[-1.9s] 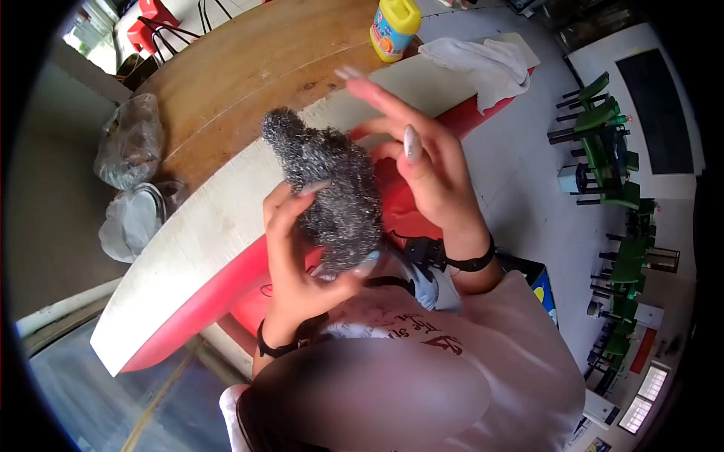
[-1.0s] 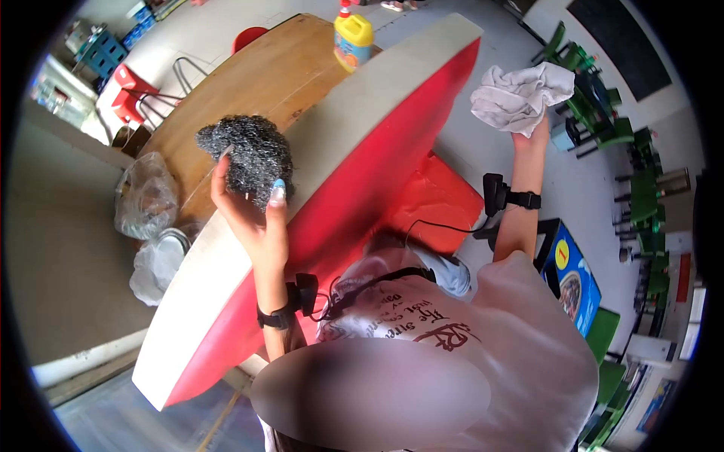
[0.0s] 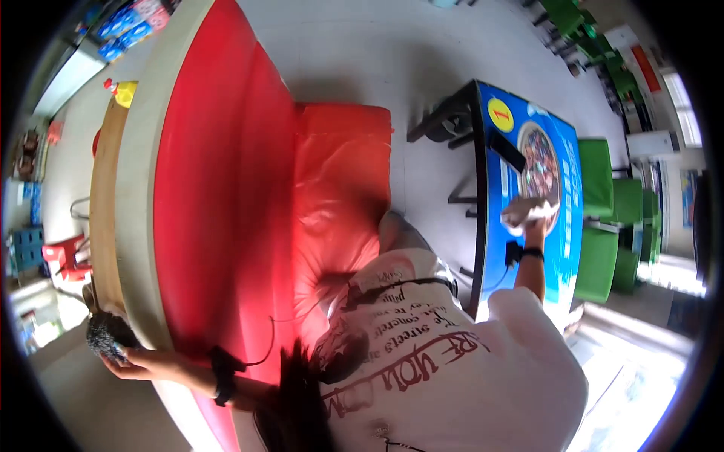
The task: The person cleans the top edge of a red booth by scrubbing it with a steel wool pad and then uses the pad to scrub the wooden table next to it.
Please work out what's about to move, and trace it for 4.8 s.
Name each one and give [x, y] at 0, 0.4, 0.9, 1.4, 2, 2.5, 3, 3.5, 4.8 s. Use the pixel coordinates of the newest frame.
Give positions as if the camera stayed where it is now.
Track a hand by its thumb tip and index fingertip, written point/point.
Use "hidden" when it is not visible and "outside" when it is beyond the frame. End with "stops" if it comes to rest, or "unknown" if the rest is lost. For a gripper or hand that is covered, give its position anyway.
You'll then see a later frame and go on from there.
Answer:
steel wool pad: [110, 337] [115, 332] [145, 244] [255, 36] outside [189, 26] [205, 8] [191, 34] [189, 34]
white cloth: [525, 212] [516, 235] hidden hidden hidden hidden hidden hidden hidden
left hand: [121, 347]/[103, 352] [124, 342]/[108, 352] [177, 274]/[132, 282] [289, 89]/[238, 45] [325, 18]/[270, 2] [194, 41]/[169, 36] [197, 49]/[189, 40] [209, 45]/[190, 43] [205, 50]/[189, 45]
right hand: [546, 214]/[540, 205] [537, 213]/[533, 214] [243, 77]/[221, 73] [246, 29]/[233, 11] outside [197, 28]/[176, 29] [216, 6]/[189, 11] [202, 38]/[176, 39] [193, 39]/[176, 41]

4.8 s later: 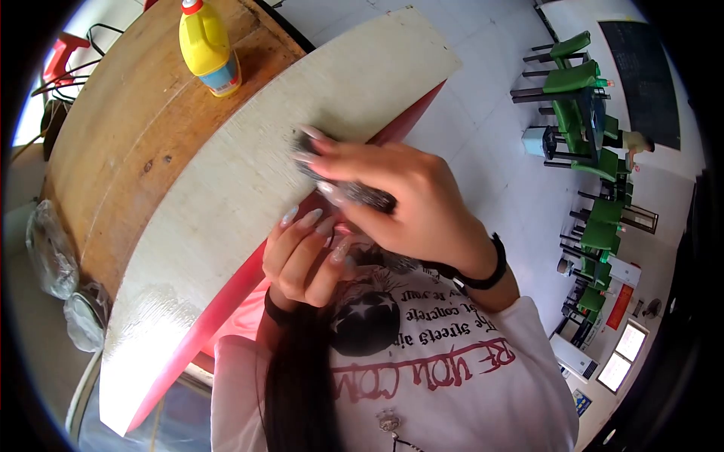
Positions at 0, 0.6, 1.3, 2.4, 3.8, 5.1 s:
steel wool pad: [348, 183] [333, 173] [309, 209] [280, 214] [229, 348] [236, 326]
left hand: [342, 241]/[335, 248] [343, 249]/[338, 249] [357, 265]/[337, 274] [360, 249]/[331, 239] [184, 391]/[182, 379] [192, 378]/[186, 366]
right hand: [345, 196]/[322, 165] [334, 180]/[304, 153] [331, 223]/[298, 202] [292, 232]/[264, 204] [205, 339]/[184, 322] [222, 319]/[193, 306]

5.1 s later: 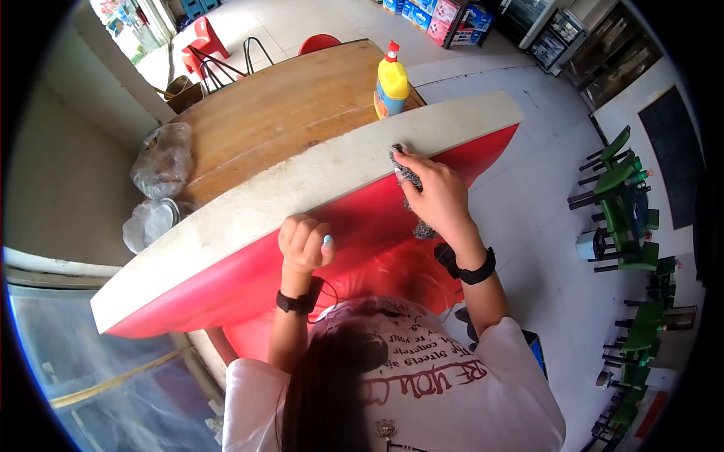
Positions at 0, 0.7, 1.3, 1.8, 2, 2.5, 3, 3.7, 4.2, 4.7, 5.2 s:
steel wool pad: [411, 185] [402, 193] [413, 190] [391, 199] [414, 186] [369, 201] [403, 187] [424, 179] [382, 196] [260, 243] [229, 261]
left hand: [328, 232]/[325, 226] [333, 229]/[329, 225] [334, 229]/[330, 225] [335, 228]/[330, 225] [335, 228]/[331, 226] [337, 231]/[333, 228] [337, 230]/[333, 227] [335, 224]/[330, 223] [341, 225]/[332, 227] [197, 282]/[212, 275] [183, 260]/[200, 256]
right hand: [404, 178]/[398, 155] [394, 188]/[380, 167] [404, 185]/[390, 161] [388, 196]/[376, 171] [404, 179]/[399, 154] [361, 199]/[347, 178] [396, 180]/[387, 159] [415, 168]/[409, 149] [370, 191]/[364, 171] [266, 245]/[249, 227] [233, 260]/[222, 252]

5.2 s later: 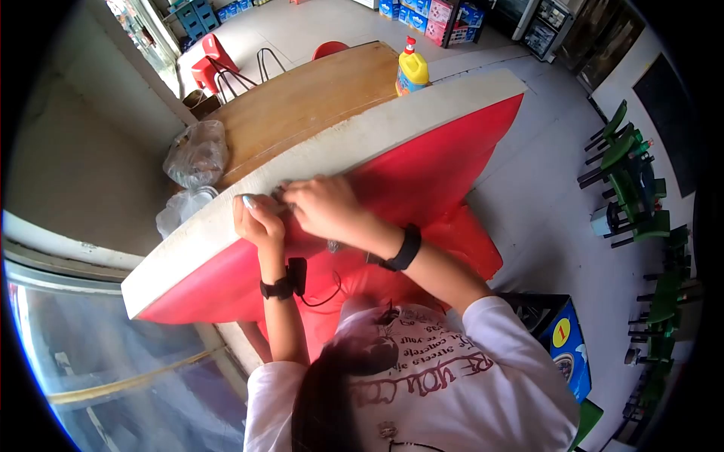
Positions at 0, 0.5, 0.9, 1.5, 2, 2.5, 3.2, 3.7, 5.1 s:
steel wool pad: [296, 206] [412, 154] [250, 238] [334, 193] [227, 231] [380, 150] [340, 150] [339, 145] [250, 194]
left hand: [253, 200]/[267, 201] [265, 190]/[272, 200] [189, 257]/[211, 255] [182, 281]/[206, 265] [193, 263]/[210, 256] [193, 256]/[207, 250] [283, 182]/[280, 172] [283, 170]/[265, 156] [212, 220]/[209, 205]
right hand: [301, 203]/[289, 197] [406, 144]/[397, 132] [250, 240]/[241, 230] [335, 182]/[331, 164] [237, 239]/[222, 224] [376, 139]/[375, 133] [341, 150]/[328, 144] [345, 152]/[332, 140] [253, 196]/[246, 186]

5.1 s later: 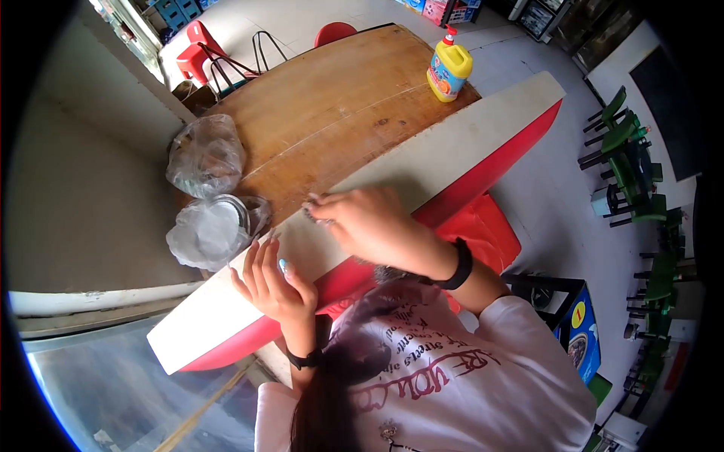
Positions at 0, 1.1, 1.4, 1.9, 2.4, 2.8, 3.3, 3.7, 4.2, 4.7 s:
steel wool pad: [328, 221] [447, 181] [294, 254] [435, 177] [276, 265] [391, 192] [314, 234] [291, 258] [339, 206] [362, 203]
left hand: [286, 262]/[272, 240] [228, 295]/[216, 275] [231, 292]/[218, 275] [238, 293]/[222, 274] [237, 294]/[221, 276] [237, 294]/[222, 277] [254, 288]/[237, 272] [255, 290]/[239, 275] [258, 290]/[243, 276] [261, 303]/[241, 289]
right hand: [335, 224]/[321, 211] [432, 170]/[426, 156] [305, 262]/[288, 248] [418, 161]/[413, 147] [286, 279]/[277, 263] [394, 197]/[383, 179] [316, 239]/[301, 227] [308, 262]/[288, 253] [350, 211]/[335, 197] [354, 197]/[340, 187]

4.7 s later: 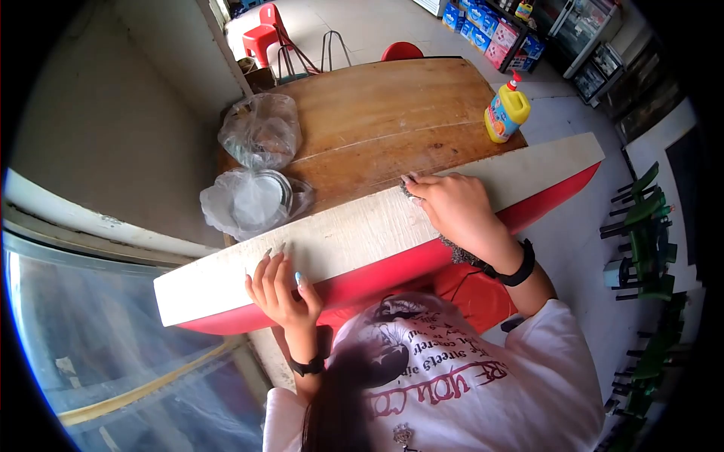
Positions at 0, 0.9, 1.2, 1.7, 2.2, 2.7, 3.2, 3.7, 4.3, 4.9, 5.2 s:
steel wool pad: [423, 206] [334, 221] [388, 220] [411, 217] [430, 202] [428, 198] [344, 233] [387, 203] [355, 220] [364, 249] [373, 249]
left hand: [301, 275]/[285, 256] [304, 249]/[288, 231] [307, 249]/[291, 229] [309, 250]/[297, 231] [312, 251]/[297, 231] [312, 250]/[297, 231] [310, 249]/[296, 232] [309, 254]/[294, 237] [306, 254]/[293, 236] [305, 254]/[294, 238] [297, 268]/[292, 246]
right hand: [418, 198]/[406, 187] [345, 238]/[333, 218] [395, 226]/[382, 212] [412, 228]/[397, 198] [417, 214]/[408, 199] [430, 217]/[427, 189] [334, 249]/[334, 235] [375, 221]/[377, 204] [347, 236]/[345, 223] [357, 265]/[360, 252] [356, 265]/[365, 261]

